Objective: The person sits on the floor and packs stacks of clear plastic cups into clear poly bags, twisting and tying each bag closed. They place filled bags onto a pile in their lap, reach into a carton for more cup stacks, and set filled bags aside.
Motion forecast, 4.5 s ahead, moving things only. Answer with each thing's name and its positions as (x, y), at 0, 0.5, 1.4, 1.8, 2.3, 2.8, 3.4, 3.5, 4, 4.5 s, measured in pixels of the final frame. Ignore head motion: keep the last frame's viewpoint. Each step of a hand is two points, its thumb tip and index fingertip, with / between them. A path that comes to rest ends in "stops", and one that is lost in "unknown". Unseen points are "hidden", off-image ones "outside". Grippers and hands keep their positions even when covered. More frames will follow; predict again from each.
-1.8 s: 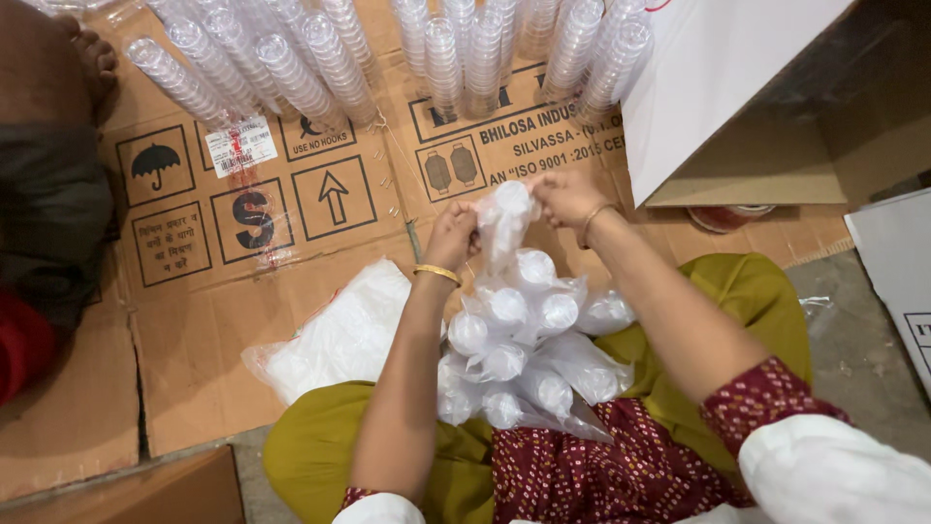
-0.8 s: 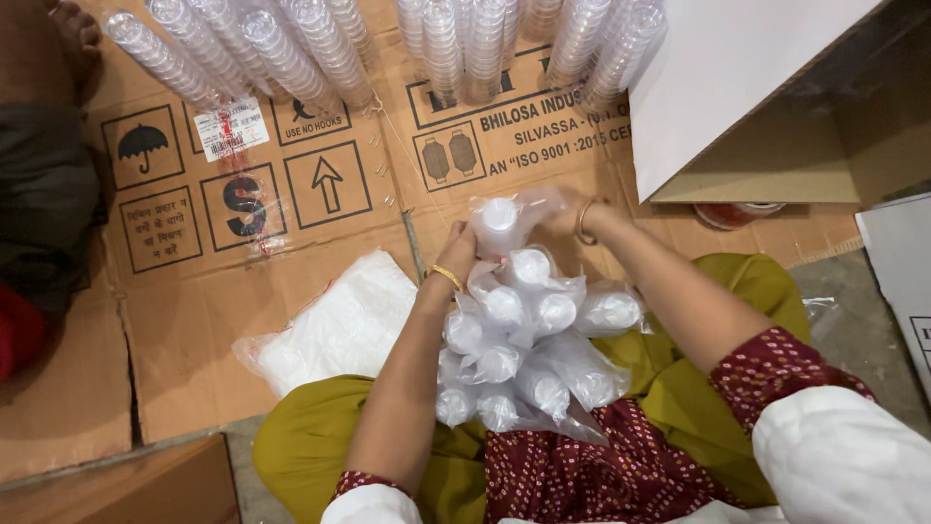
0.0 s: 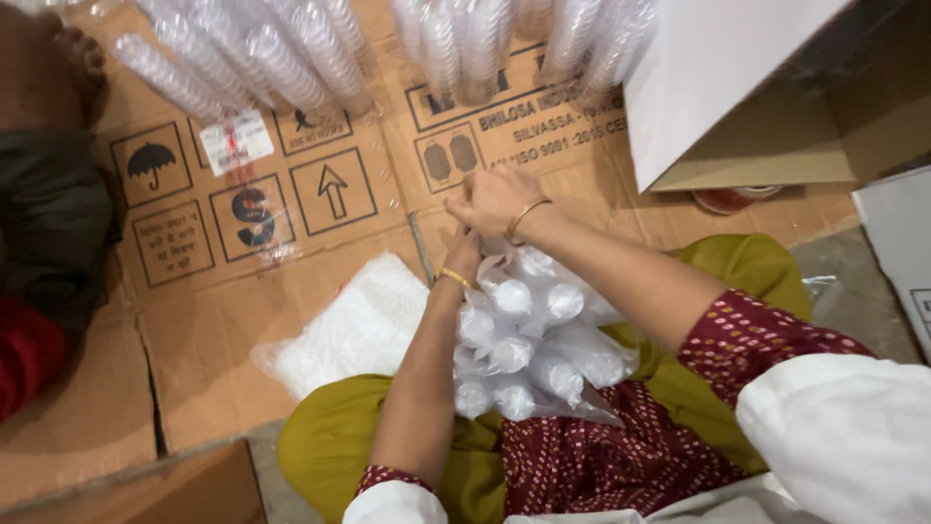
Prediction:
bagged stack of clear cups: (491, 217) (484, 212) (457, 214) (452, 238) (469, 221) (474, 220) (479, 221) (474, 220) (487, 121) (768, 141)
bagged stack of clear cups: (601, 310) (610, 293) (598, 137) (464, 204) (469, 176) hidden hidden hidden (510, 4) (911, 8)
left hand: (480, 212)/(478, 196) (491, 249)/(486, 228) (478, 239)/(454, 211) (478, 254)/(467, 222) (488, 235)/(473, 204) (496, 233)/(481, 211) (491, 243)/(488, 219) (494, 239)/(489, 215) (503, 177)/(479, 135) (432, 194)/(419, 165)
right hand: (451, 202)/(477, 200) (617, 286)/(587, 262) (562, 188)/(563, 166) (474, 239)/(467, 216) (459, 99)/(450, 74) (401, 171)/(459, 168) (434, 162)/(469, 154) (423, 163)/(459, 153) (555, 186)/(578, 110) (716, 175)/(770, 137)

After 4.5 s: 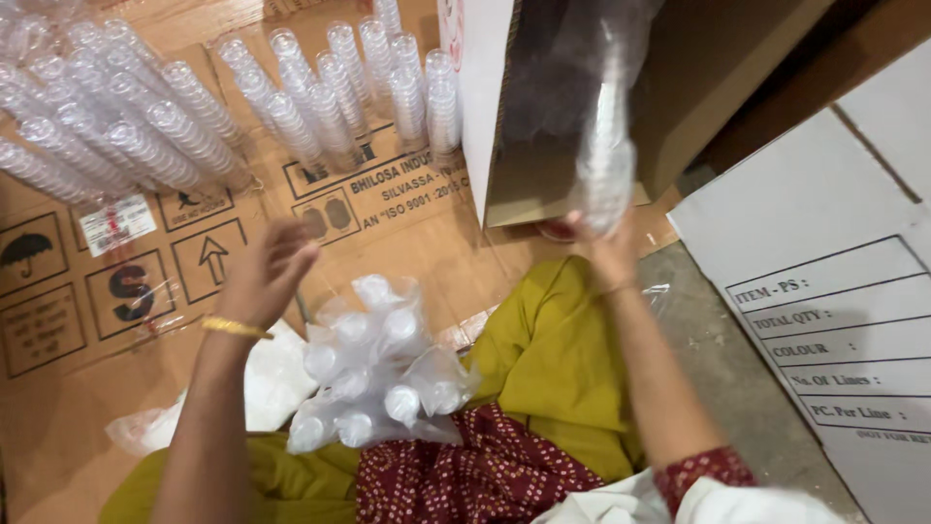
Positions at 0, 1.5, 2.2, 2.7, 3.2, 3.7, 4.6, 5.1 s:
bagged stack of clear cups: (375, 294) (375, 294) (375, 294) (375, 294) (375, 294) (375, 294) (408, 275) (418, 268)
bagged stack of clear cups: (402, 326) (419, 334) (415, 329) (423, 324) (410, 349) (457, 302) (380, 250) hidden
left hand: (313, 253)/(303, 229) (381, 334)/(386, 332) (381, 324)/(381, 325) (387, 336)/(384, 336) (388, 331)/(388, 329) (388, 338)/(385, 335) (442, 145)/(418, 134) (450, 174)/(434, 166)
right hand: (569, 213)/(610, 179) (446, 348)/(432, 318) (438, 366)/(426, 328) (464, 353)/(461, 333) (448, 374)/(417, 322) (479, 348)/(498, 330) (408, 295)/(436, 281) (398, 311)/(420, 281)

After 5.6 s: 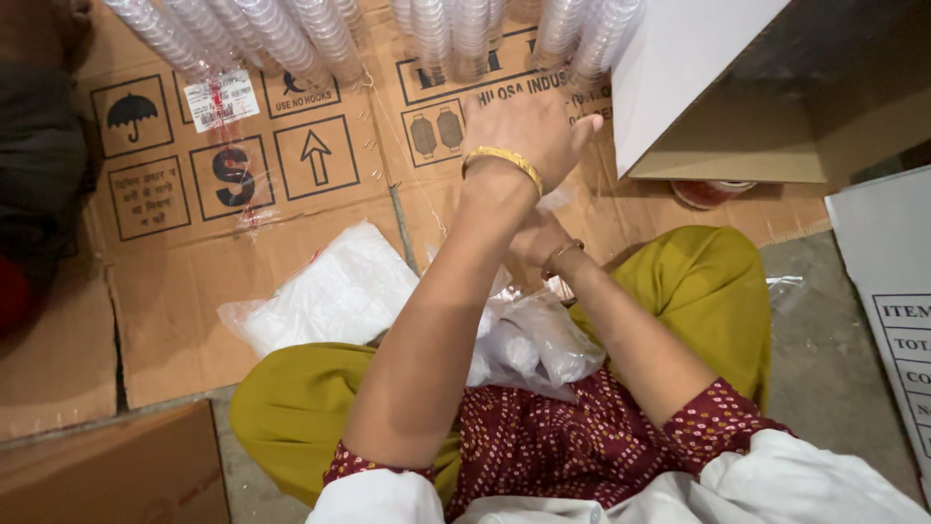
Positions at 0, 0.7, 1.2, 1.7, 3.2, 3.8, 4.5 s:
left hand: (598, 118)/(556, 122) (587, 138)/(541, 147) (587, 157)/(544, 165) (603, 117)/(570, 108) (396, 281)/(400, 300) (384, 285)/(391, 301) (406, 282)/(409, 302)
right hand: (488, 234)/(490, 216) (473, 236)/(475, 205) (472, 251)/(472, 230) (468, 241)/(471, 220) (818, 23)/outside (794, 21)/outside (869, 69)/(917, 28)

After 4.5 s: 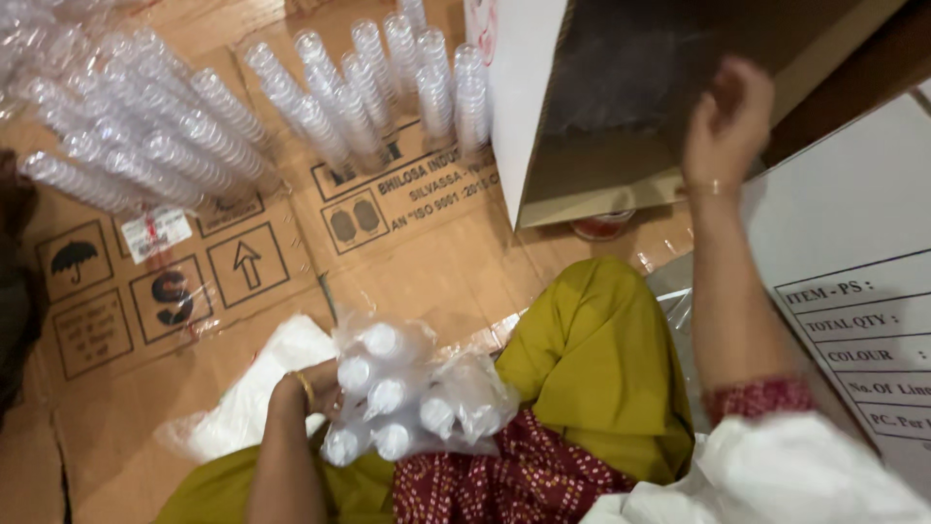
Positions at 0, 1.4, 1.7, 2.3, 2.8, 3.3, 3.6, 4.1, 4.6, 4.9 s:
bagged stack of clear cups: (386, 344) (417, 296) (429, 281) (449, 216) (382, 253) (378, 280) (379, 278) hidden hidden hidden
bagged stack of clear cups: (356, 374) (399, 329) (404, 319) (401, 313) (408, 324) (399, 322) (390, 320) (370, 317) hidden hidden
left hand: (370, 361)/(379, 380) (429, 323)/(427, 303) (421, 334)/(419, 297) (417, 330)/(412, 298) (418, 326)/(412, 319) (395, 329)/(370, 254) (425, 309)/(396, 241) (427, 314)/(415, 278) (429, 333)/(421, 295) (434, 337)/(427, 299)
right hand: (709, 101)/(729, 65) (455, 308)/(448, 259) (448, 316)/(444, 269) (445, 289)/(446, 256) (402, 314)/(397, 263) (410, 324)/(404, 257) (414, 193)/(408, 179) (315, 278)/(375, 253) (317, 303)/(377, 282) (320, 306)/(382, 290)

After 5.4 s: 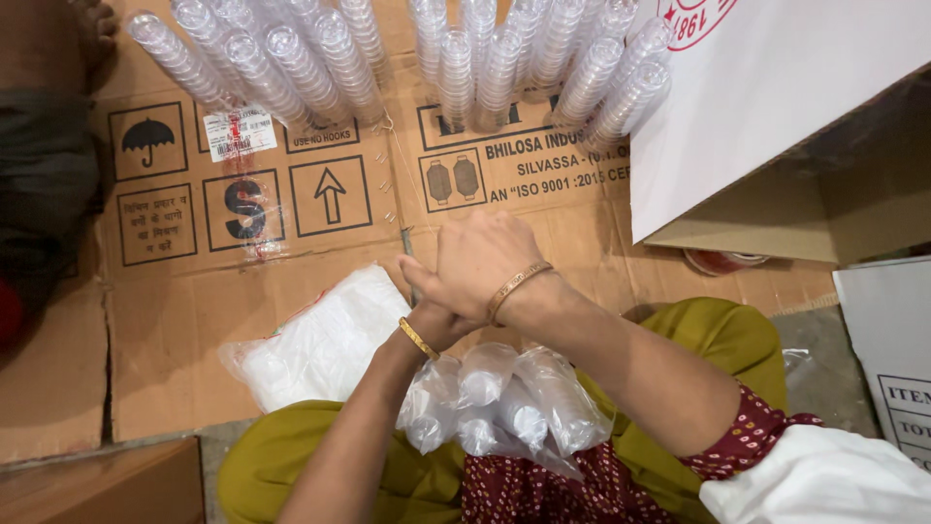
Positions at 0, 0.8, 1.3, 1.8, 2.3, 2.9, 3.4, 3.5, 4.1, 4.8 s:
bagged stack of clear cups: hidden (490, 210) (798, 212) hidden hidden hidden hidden hidden hidden hidden
bagged stack of clear cups: hidden (477, 278) (617, 280) hidden hidden hidden hidden hidden hidden hidden
bagged stack of clear cups: (482, 381) (482, 381) (482, 381) (482, 381) (482, 381) (477, 365) (493, 301) (495, 302) (560, 288) (467, 304)
bagged stack of clear cups: (426, 428) (426, 428) (426, 428) (426, 428) (426, 428) (423, 409) (463, 335) (464, 331) (471, 284) (478, 410)
left hand: (489, 316)/(492, 282) (490, 288)/(480, 235) (443, 286)/(448, 269) (438, 322)/(412, 342) (445, 343)/(449, 333) (431, 343)/(444, 331) (463, 269)/(469, 276) (465, 268)/(470, 275) (465, 270)/(459, 275) (471, 275)/(455, 198)
right hand: (404, 267)/(464, 264) (478, 294)/(472, 271) (583, 297)/(587, 281) (716, 70)/(750, 41) unknown

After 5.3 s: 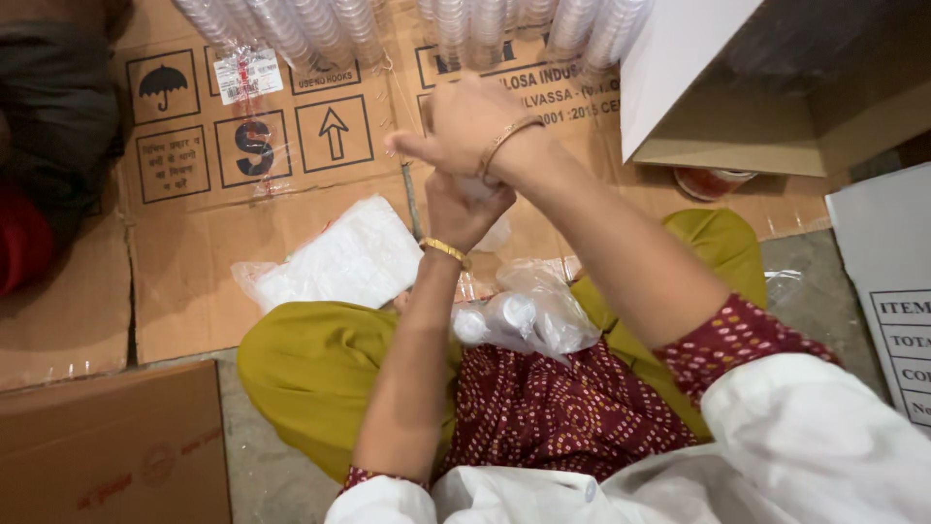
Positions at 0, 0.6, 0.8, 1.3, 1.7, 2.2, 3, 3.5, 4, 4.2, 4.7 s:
bagged stack of clear cups: hidden hidden hidden (527, 113) (852, 38) hidden hidden hidden hidden hidden hidden
bagged stack of clear cups: (480, 211) (479, 203) (479, 197) (491, 198) (686, 155) hidden hidden hidden hidden hidden hidden
bagged stack of clear cups: (470, 325) (470, 325) (470, 325) (470, 325) (470, 325) (470, 325) (470, 325) (472, 326) (450, 304) (448, 292) (469, 262)
bagged stack of clear cups: (516, 311) (516, 311) (516, 311) (516, 311) (516, 311) (516, 311) (516, 311) (516, 311) (501, 297) (499, 255) (508, 236)
bagged stack of clear cups: (559, 316) (559, 316) (559, 316) (559, 316) (559, 316) (559, 316) (559, 316) (559, 316) (533, 328) (503, 321) (514, 284)
left hand: (510, 183)/(484, 149) (525, 211)/(498, 174) (511, 203)/(482, 163) (498, 230)/(480, 169) (518, 202)/(521, 147) (473, 293)/(462, 308) (448, 315)/(445, 319) (461, 319)/(460, 317) (450, 299)/(449, 305) (446, 282)/(448, 291) (451, 230)/(462, 236)
right hand: (392, 128)/(438, 125) (412, 151)/(472, 162) (402, 140)/(451, 152) (528, 168)/(526, 140) (609, 175)/(644, 144) (751, 18)/outside outside (555, 274)/(538, 244) (542, 317)/(491, 284) (526, 319)/(489, 274) (528, 303)/(504, 250)

